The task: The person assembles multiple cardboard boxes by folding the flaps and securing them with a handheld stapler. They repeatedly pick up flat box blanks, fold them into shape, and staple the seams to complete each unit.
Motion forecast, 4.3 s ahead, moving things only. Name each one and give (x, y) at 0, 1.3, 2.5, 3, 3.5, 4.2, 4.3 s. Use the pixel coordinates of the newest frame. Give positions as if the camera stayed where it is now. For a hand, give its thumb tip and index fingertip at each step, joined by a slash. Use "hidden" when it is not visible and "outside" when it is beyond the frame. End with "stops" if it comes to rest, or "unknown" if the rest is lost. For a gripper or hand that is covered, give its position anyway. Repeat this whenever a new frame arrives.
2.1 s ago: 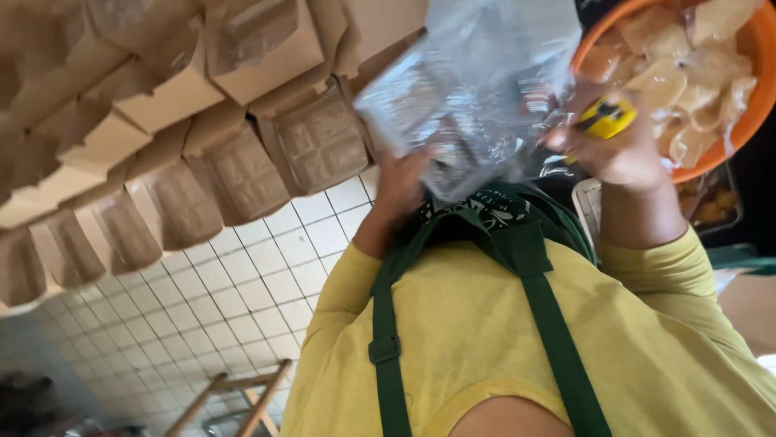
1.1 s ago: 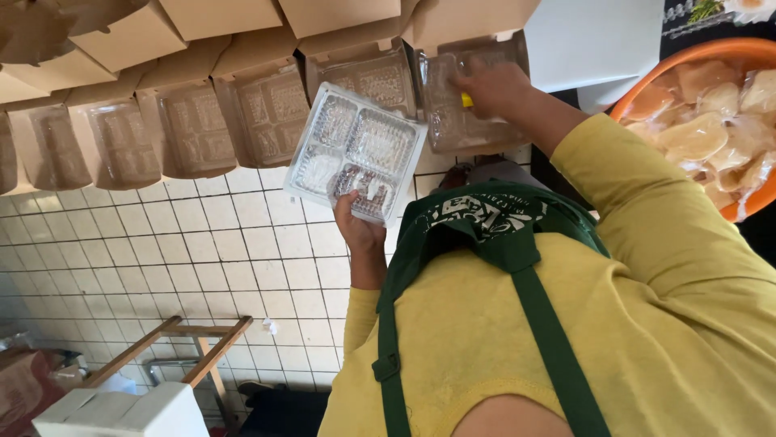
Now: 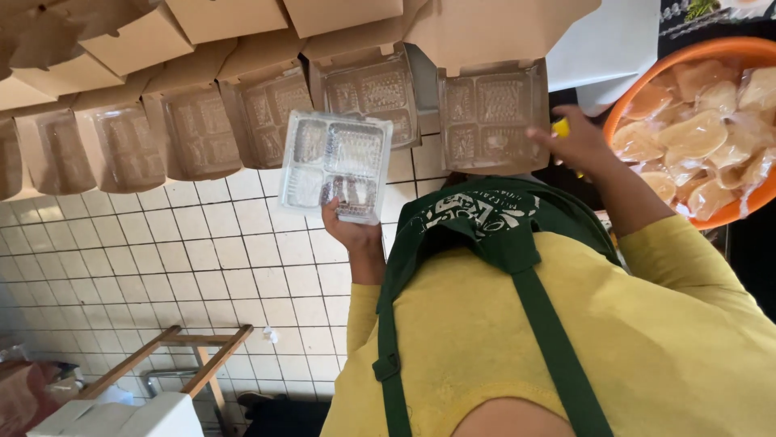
yellow stapler: (560, 127) (631, 289) outside outside (704, 385) (688, 353) (686, 354)
stack of clear plastic trays: (336, 165) (556, 168) (700, 210) (689, 196) stops
clear plastic tray: (491, 119) (495, 84) stops
brown cardboard box: (491, 109) (480, 69) stops
brown cardboard box: hidden (681, 359) outside outside outside outside outside
left hand: (335, 199)/(331, 174) (558, 175)/(561, 162) (749, 286)/(764, 274) outside/(773, 378) (756, 355)/outside (729, 318)/(716, 304) (730, 308)/(717, 298)
right hand: (531, 127)/(562, 105) (625, 280)/(634, 282) outside outside (693, 383)/(717, 368) (666, 338)/(703, 335) (676, 335)/(702, 338)

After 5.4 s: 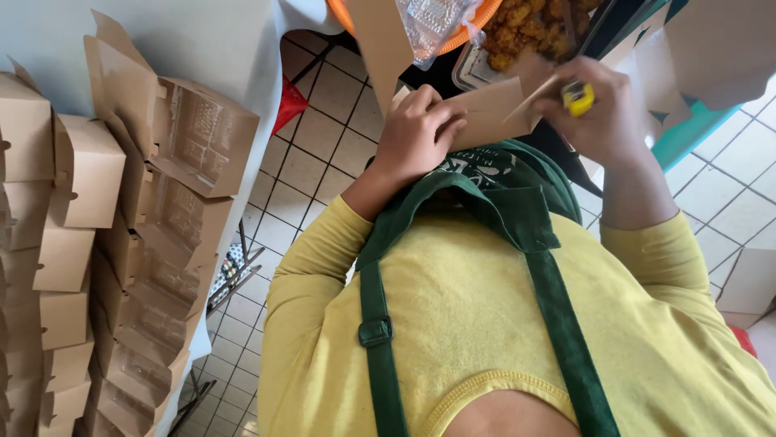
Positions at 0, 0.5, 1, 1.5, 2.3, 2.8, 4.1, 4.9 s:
yellow stapler: (578, 100) (531, 102) (560, 137) (532, 74) (504, 62) (462, 59) (491, 156) (486, 155)
brown cardboard box: (467, 107) (458, 80) (454, 85) (453, 74) (424, 76) (405, 63) (432, 117) (439, 126)
left hand: (461, 123)/(461, 111) (467, 134)/(476, 129) (465, 125)/(480, 95) (485, 124)/(490, 109) (430, 117)/(436, 109) (437, 116)/(440, 87) (348, 87)/(365, 113) (420, 139)/(440, 112)
right hand: (544, 94)/(560, 69) (505, 111)/(505, 92) (550, 115)/(549, 111) (533, 36)/(522, 50) (526, 12)/(505, 36) (443, 40)/(438, 61) (483, 187)/(458, 149) (461, 165)/(443, 113)

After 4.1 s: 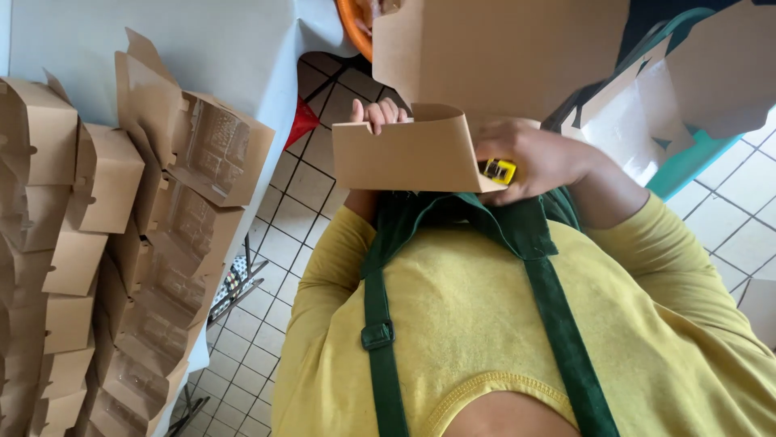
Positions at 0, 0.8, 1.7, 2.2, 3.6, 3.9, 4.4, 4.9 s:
yellow stapler: (498, 171) (494, 170) (487, 169) (492, 165) (482, 175) (485, 179) (477, 183) (532, 87)
brown cardboard box: (443, 134) (449, 142) (438, 139) (438, 143) (454, 134) (457, 134) (446, 113) (447, 116)
left hand: (362, 103)/(378, 128) (430, 154)/(450, 129) (422, 169)/(455, 130) (423, 176)/(459, 123) (420, 127)/(413, 114) (428, 133)/(421, 126) (435, 150)/(445, 127) (442, 165)/(459, 151)
right hand: (490, 201)/(466, 164) (469, 180)/(453, 129) (475, 177)/(454, 137) (498, 167)/(465, 139) (481, 168)/(460, 149) (482, 175)/(461, 153) (474, 174)/(453, 150) (502, 103)/(490, 57)

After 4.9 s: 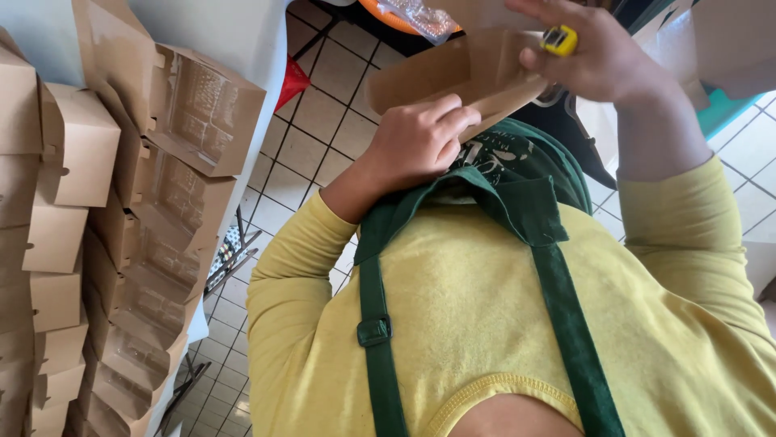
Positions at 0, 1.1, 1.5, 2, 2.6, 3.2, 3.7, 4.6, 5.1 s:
yellow stapler: (559, 41) (532, 87) (563, 118) (528, 35) (473, 58) (534, 14) (560, 11) (277, 9) outside
brown cardboard box: (461, 75) (467, 56) (462, 57) (445, 59) (418, 70) (435, 45) (424, 105) (279, 132) (214, 82)
left hand: (453, 131)/(473, 116) (483, 107)/(482, 81) (484, 98)/(488, 62) (492, 107)/(495, 83) (460, 118)/(453, 113) (474, 115)/(469, 127) (358, 100)/(286, 33) (186, 121)/(201, 107) (191, 148)/(191, 144)
right hand: (524, 60)/(514, 4) (515, 100)/(494, 73) (546, 103)/(536, 107) outside/(510, 22) (459, 26)/(456, 49) (502, 8)/outside (514, 13)/(513, 7) (249, 12)/outside unknown

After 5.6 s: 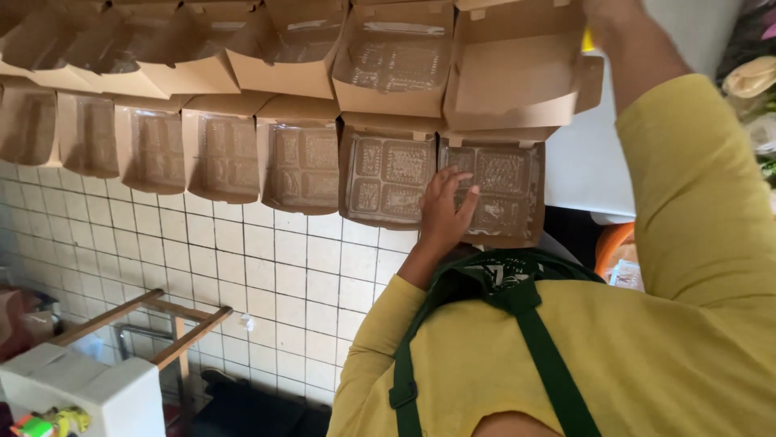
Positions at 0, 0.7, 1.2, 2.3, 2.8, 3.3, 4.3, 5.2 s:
yellow stapler: (588, 40) (553, 287) (612, 397) outside hidden hidden outside outside
stack of clear plastic trays: (626, 274) (626, 274) (626, 274) (487, 294) (340, 256) (367, 228) (677, 332) (677, 332)
brown cardboard box: (515, 67) (546, 112) stops
clear plastic tray: hidden hidden hidden (638, 400) (556, 213) (492, 70) hidden hidden
left hand: (476, 191)/(468, 176) (520, 276)/(530, 246) (571, 374)/(586, 361) (460, 348)/(464, 312) (308, 311)/(321, 269) (325, 277)/(346, 231) (601, 287)/(593, 268) (594, 323)/(593, 315)
right hand: outside (545, 275)/(529, 271) (594, 348)/(615, 346) (680, 423)/(683, 418) unknown

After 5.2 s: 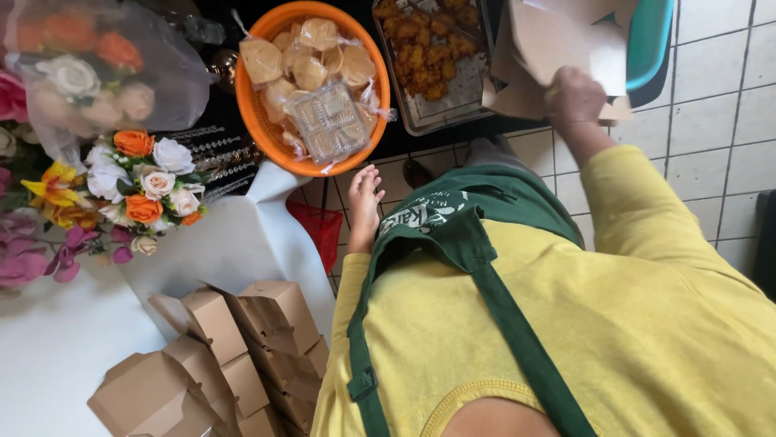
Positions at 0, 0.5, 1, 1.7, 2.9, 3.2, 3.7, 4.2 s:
yellow stapler: (645, 98) (735, 81) (674, 98) (418, 205) (394, 163) (370, 186) (362, 234) (355, 242)
brown cardboard box: (570, 42) (601, 29) (434, 120) (370, 207) (332, 202) (319, 217) (316, 225) (313, 216)
left hand: (369, 174)/(371, 166) (367, 145)/(351, 122) (365, 164)/(363, 149) (388, 173)/(379, 164) (306, 228)/(298, 234) (298, 243)/(279, 240) (289, 225)/(289, 239) (326, 225)/(316, 216)
right hand: (558, 81)/(558, 85) (716, 58)/(694, 63) (676, 87)/(653, 113) (421, 195)/(392, 196) (404, 198)/(388, 164) (379, 208)/(357, 177) (356, 229)/(344, 225) (359, 240)/(337, 235)

